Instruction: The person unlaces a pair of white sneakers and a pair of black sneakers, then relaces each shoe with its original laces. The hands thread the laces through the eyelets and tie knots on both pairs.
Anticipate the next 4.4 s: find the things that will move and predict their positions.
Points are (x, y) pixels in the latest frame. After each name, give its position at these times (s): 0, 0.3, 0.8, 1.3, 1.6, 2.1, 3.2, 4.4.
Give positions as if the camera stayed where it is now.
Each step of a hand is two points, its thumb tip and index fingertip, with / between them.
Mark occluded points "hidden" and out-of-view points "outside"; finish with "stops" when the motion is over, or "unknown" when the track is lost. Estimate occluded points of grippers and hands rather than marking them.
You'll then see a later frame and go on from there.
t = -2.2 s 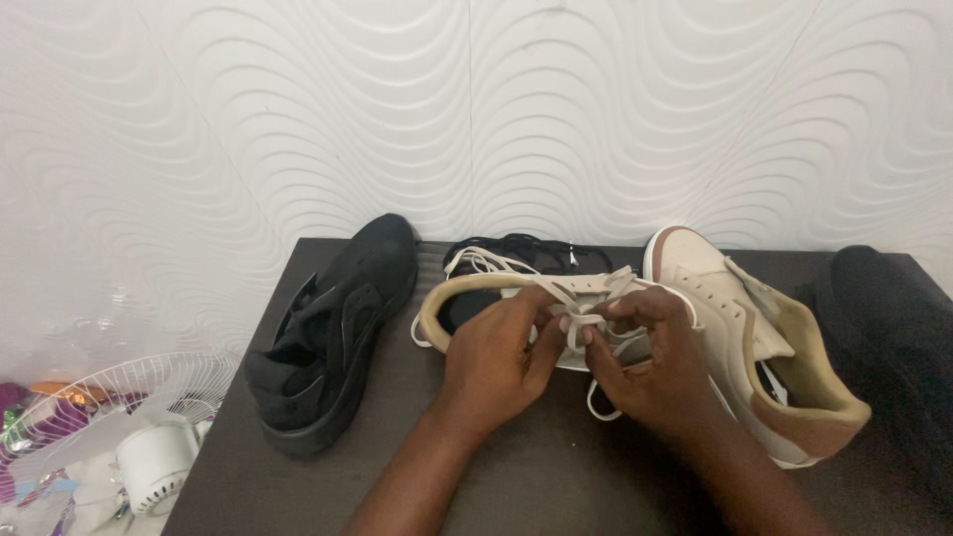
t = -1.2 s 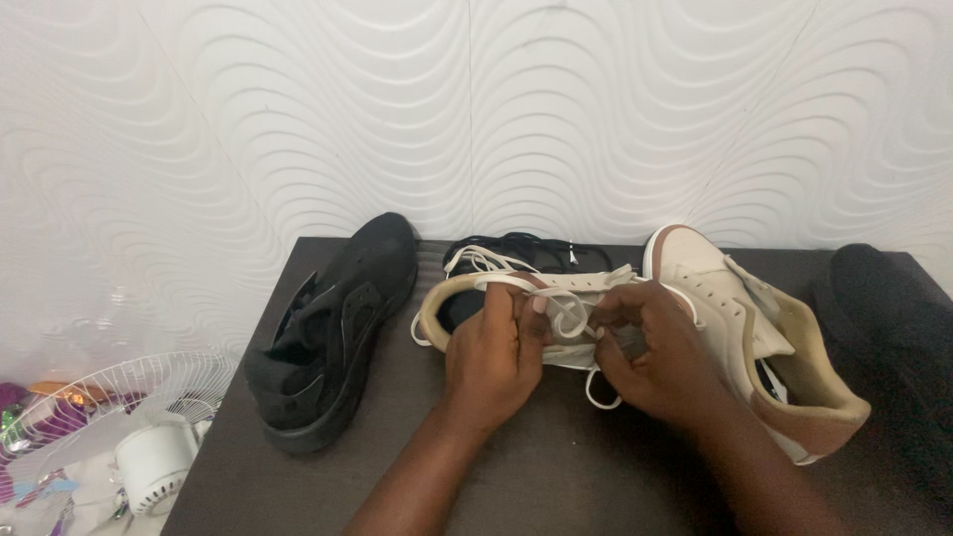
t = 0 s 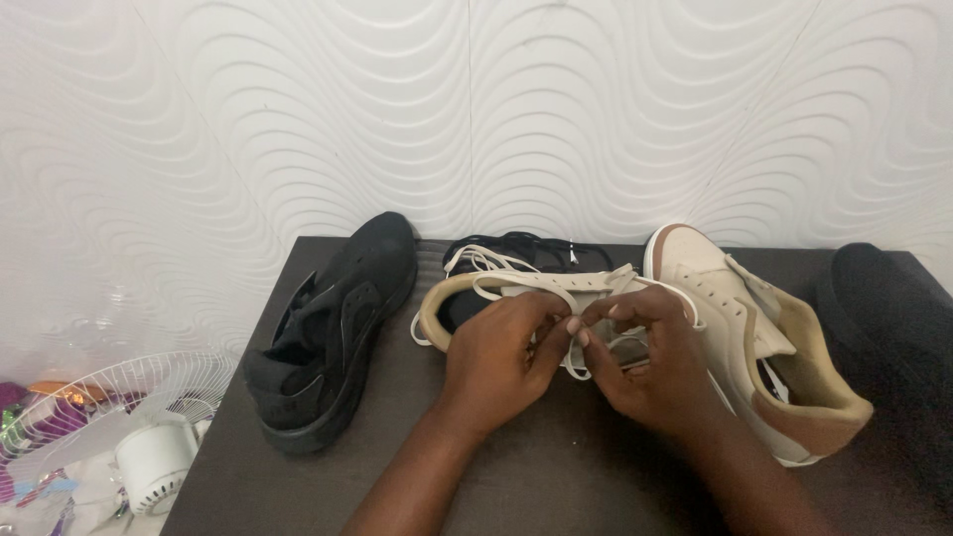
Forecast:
white shoelace: (573, 320) (566, 321) (575, 315) (568, 319) (563, 316) (574, 330) (567, 320) (592, 327)
left hand: (574, 325)/(564, 314) (543, 300)/(534, 294) (585, 328)/(546, 346) (559, 304)/(549, 298) (540, 300)/(534, 290) (538, 296)/(530, 284) (526, 290)/(513, 284) (579, 337)/(579, 314)
right hand: (589, 341)/(617, 312) (594, 337)/(616, 304) (597, 331)/(629, 305) (590, 334)/(619, 301) (596, 338)/(617, 303) (652, 317)/(649, 300) (598, 327)/(614, 289) (620, 308)/(654, 272)

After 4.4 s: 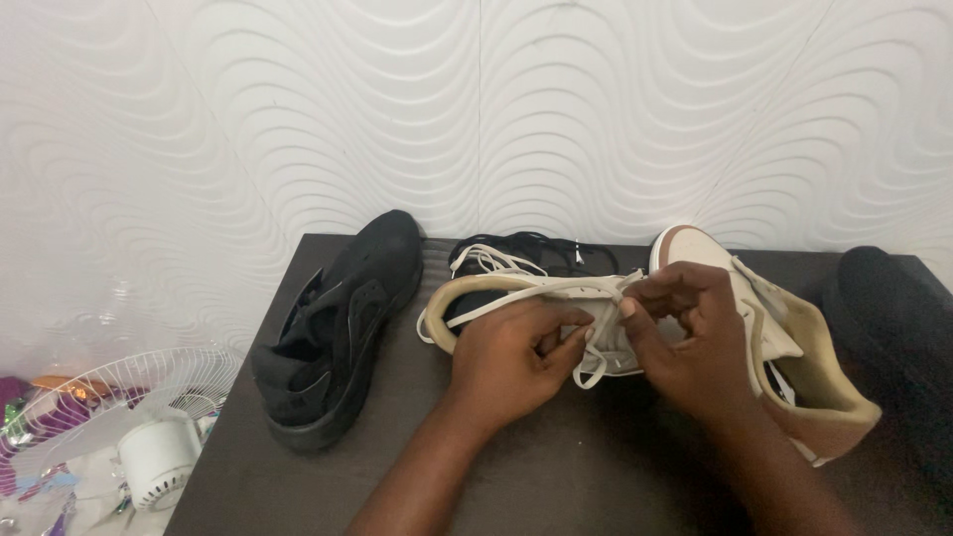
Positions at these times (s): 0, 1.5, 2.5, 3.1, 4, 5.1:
white shoelace: (599, 328) (583, 336) (583, 343) (614, 314) (634, 297) (617, 308)
left hand: (586, 338)/(586, 314) (557, 293)/(553, 295) (563, 298)/(553, 282) stops
right hand: (627, 309)/(662, 274) (630, 293)/(631, 254) (626, 295)/(627, 285) (647, 301)/(650, 254) (693, 268)/(694, 265) (632, 297)/(630, 284)

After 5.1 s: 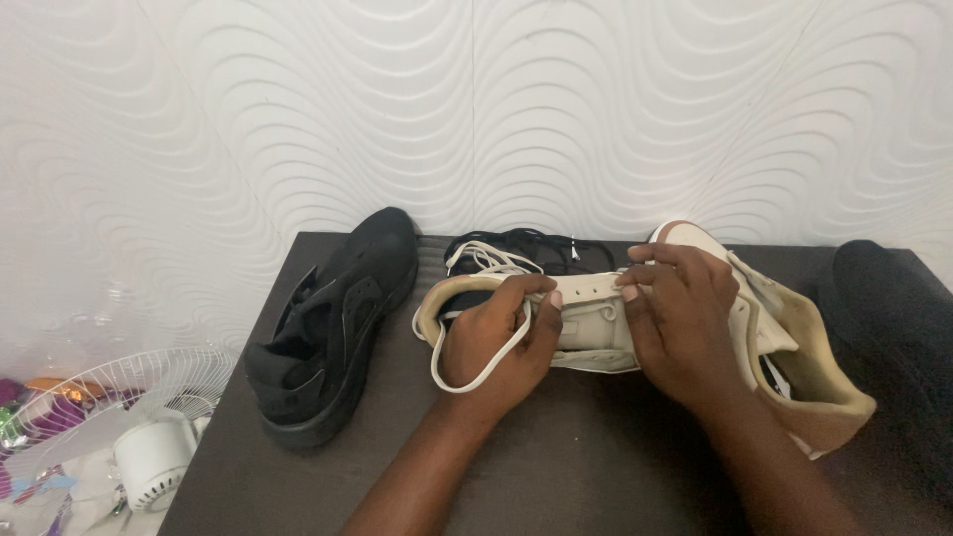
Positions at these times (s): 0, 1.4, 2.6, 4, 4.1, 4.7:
white shoelace: (615, 305) (641, 291) (629, 295) (650, 297) stops
left hand: (559, 298)/(549, 284) (558, 298)/(549, 285) (558, 298)/(549, 284) (543, 307)/(543, 275) stops
right hand: (630, 295)/(627, 282) (645, 284)/(642, 275) (618, 301)/(614, 278) (686, 265)/(684, 266) (681, 269)/(680, 268) (636, 304)/(632, 273)

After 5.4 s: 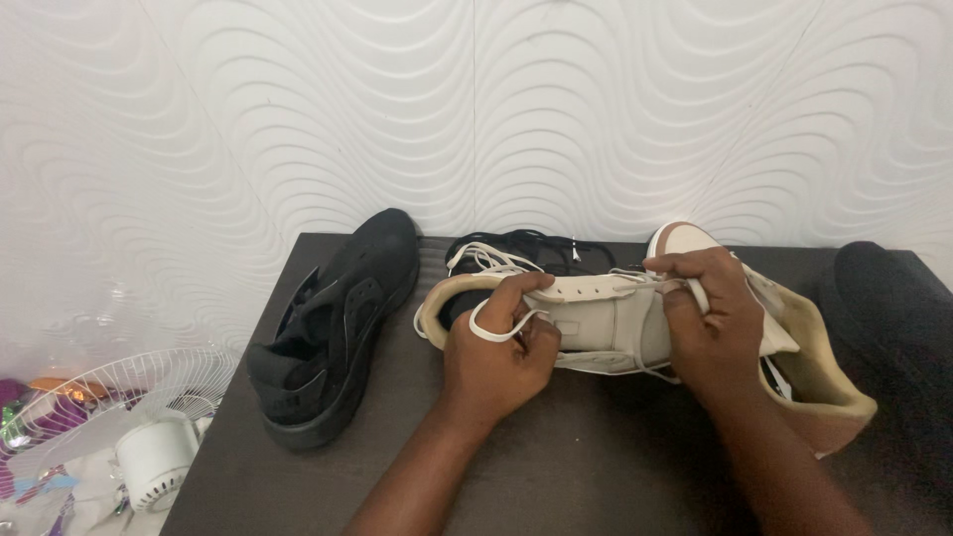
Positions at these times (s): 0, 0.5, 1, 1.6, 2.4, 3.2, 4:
left hand: (546, 323)/(548, 280) (547, 322)/(546, 281) (540, 320)/(546, 280) (559, 302)/(549, 281) stops
right hand: (677, 286)/(659, 270) (682, 301)/(660, 277) (632, 293)/(630, 271) (682, 300)/(659, 280) (700, 294)/(703, 274) (645, 309)/(623, 287) (632, 315)/(625, 288)

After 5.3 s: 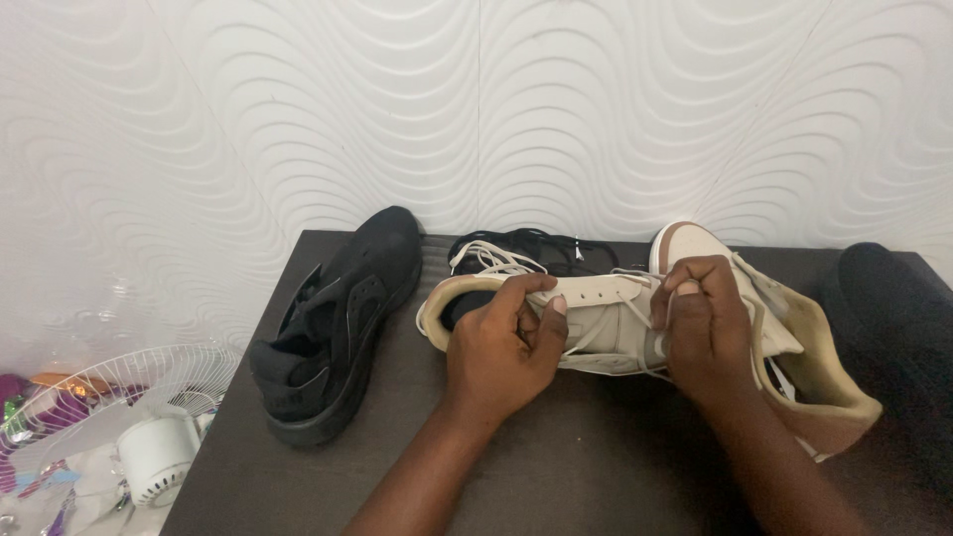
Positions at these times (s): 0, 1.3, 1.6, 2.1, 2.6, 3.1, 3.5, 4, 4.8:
white shoelace: (654, 305) (640, 302) (644, 302) (650, 305) (644, 290) (649, 284) (650, 291) (641, 289) (645, 306)
left hand: (562, 303)/(551, 285) (560, 303)/(550, 284) (561, 302)/(550, 287) (560, 306)/(549, 272) (558, 309)/(544, 276) (565, 311)/(551, 276) (575, 321)/(562, 285) (568, 325)/(557, 285) (466, 256)/(456, 245)
right hand: (689, 287)/(670, 285) (667, 305)/(652, 286) (670, 309)/(663, 301) (642, 318)/(635, 274) (647, 275)/(647, 267) (668, 274)/(668, 264) (679, 274)/(675, 266) (663, 279)/(659, 270) (680, 273)/(664, 303)

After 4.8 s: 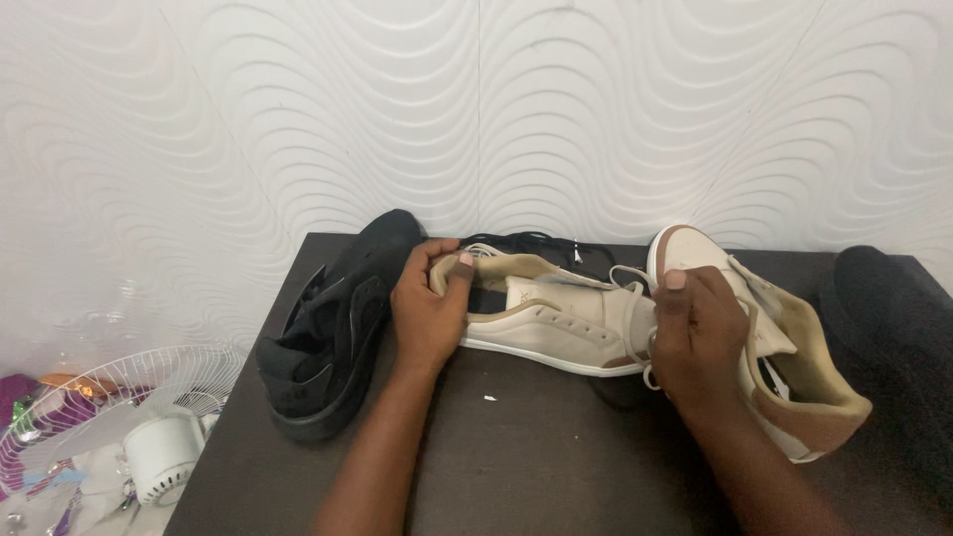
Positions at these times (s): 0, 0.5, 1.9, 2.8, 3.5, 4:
cream sneaker with brown trim: (560, 314) (525, 292) (574, 266) (643, 320) (638, 339) (623, 349)
white shoelace: (640, 305) (623, 317) (570, 369) (526, 299) (498, 278) (501, 284)
white shoelace: (479, 250) (479, 250) (479, 250) (479, 250) (466, 245) (460, 251)
left hand: (466, 256)/(456, 245) (416, 239)/(424, 249) (439, 261)/(461, 269) (599, 361)/(588, 302) (501, 296)/(479, 251) (509, 301)/(475, 256)
right hand: (675, 273)/(660, 302) (632, 302)/(637, 265) (584, 327)/(595, 271) (706, 300)/(725, 289) (733, 282)/(703, 304) (676, 274)/(677, 317)

